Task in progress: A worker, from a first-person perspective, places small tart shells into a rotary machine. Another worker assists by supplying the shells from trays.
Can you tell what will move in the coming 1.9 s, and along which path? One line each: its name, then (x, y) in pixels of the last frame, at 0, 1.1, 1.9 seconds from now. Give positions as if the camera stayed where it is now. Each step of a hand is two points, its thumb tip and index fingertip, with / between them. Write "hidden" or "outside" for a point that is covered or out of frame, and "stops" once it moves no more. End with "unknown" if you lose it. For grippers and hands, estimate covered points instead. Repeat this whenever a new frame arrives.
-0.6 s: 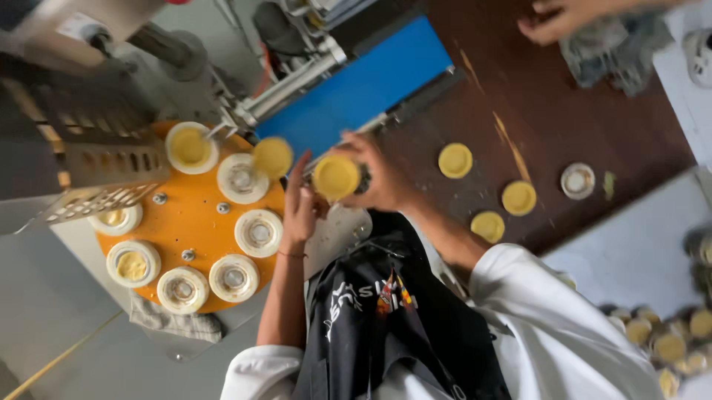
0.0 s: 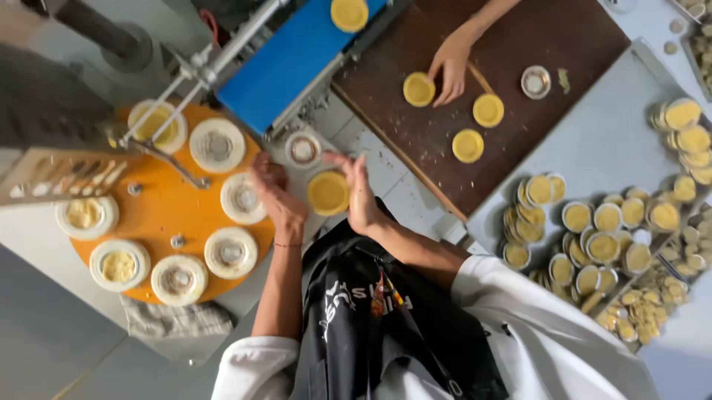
yellow tart shell: (328, 192) (395, 159) (428, 69)
yellow tart shell: (157, 124) (157, 124) (318, 52)
left hand: (261, 169)/(279, 154) (346, 135)/(347, 133) (297, 147)/(290, 144)
right hand: (370, 154)/(327, 147) (390, 130)/(389, 129) (314, 57)/(327, 0)

